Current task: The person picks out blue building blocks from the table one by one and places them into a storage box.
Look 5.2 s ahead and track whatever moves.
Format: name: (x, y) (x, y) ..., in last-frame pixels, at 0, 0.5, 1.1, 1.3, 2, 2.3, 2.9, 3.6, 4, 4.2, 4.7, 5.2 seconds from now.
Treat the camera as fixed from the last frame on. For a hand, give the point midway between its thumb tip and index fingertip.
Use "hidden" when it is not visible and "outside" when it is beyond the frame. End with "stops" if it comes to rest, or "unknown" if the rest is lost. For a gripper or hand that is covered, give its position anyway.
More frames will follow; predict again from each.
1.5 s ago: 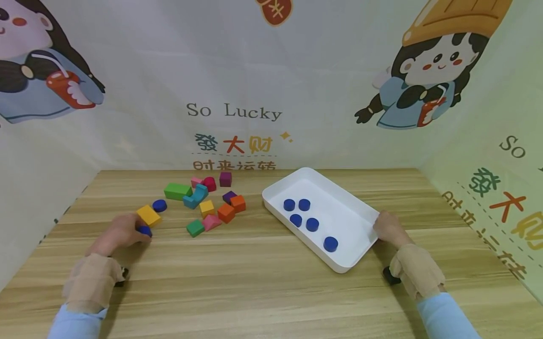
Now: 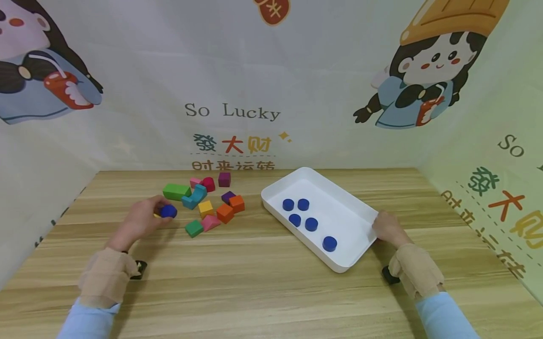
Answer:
blue round block: (168, 212) (180, 208) (198, 201) (204, 200) (221, 197) (233, 197) (254, 198) (275, 202) (289, 204) (296, 207) (305, 212) (313, 221)
left hand: (173, 210) (184, 205) (201, 200) (206, 199) (222, 196) (233, 195) (254, 197) (272, 201) (286, 204) (292, 206) (300, 211) (307, 219)

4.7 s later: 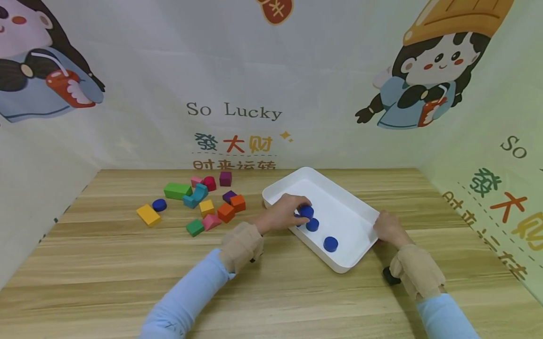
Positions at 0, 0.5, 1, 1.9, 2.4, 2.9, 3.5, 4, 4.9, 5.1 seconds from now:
blue round block: (306, 212) (314, 221) (318, 227) (320, 234) stops
left hand: (302, 211) (308, 219) (312, 225) (313, 233) (313, 234) (313, 233) (312, 228) (303, 216) (279, 200) (272, 200)

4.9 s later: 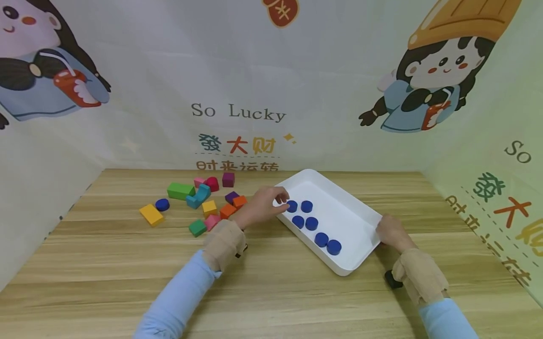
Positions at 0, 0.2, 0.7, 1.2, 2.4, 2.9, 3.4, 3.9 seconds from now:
left hand: (281, 201) (274, 201) (261, 199) (244, 194) (201, 187) (186, 189) (178, 193) (175, 196)

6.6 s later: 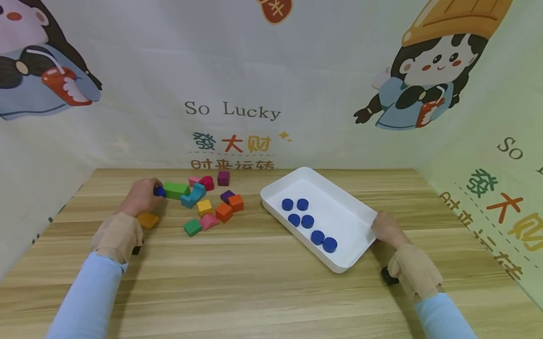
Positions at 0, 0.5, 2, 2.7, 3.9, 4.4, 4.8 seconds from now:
blue round block: (160, 192) (173, 184) (234, 178) (252, 183) (286, 194) (297, 198) (306, 202)
left hand: (165, 190) (179, 183) (235, 178) (251, 183) (283, 194) (294, 198) (301, 201)

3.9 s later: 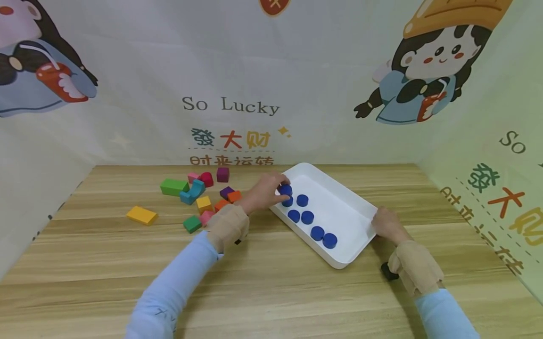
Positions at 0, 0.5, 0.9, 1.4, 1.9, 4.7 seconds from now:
blue round block: (285, 190) (297, 195) (306, 198) (313, 201) (320, 205) (321, 215)
left hand: (282, 191) (294, 194) (301, 197) (308, 200) (313, 203) (312, 210)

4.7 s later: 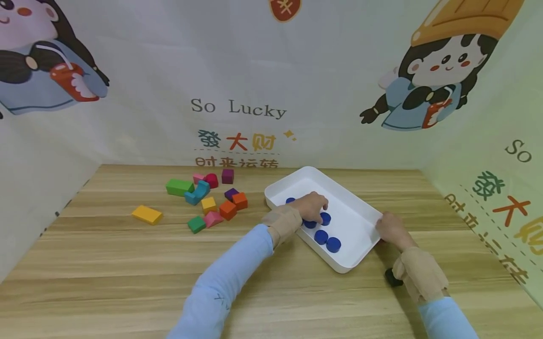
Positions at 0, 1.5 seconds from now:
left hand: (315, 213) (265, 157)

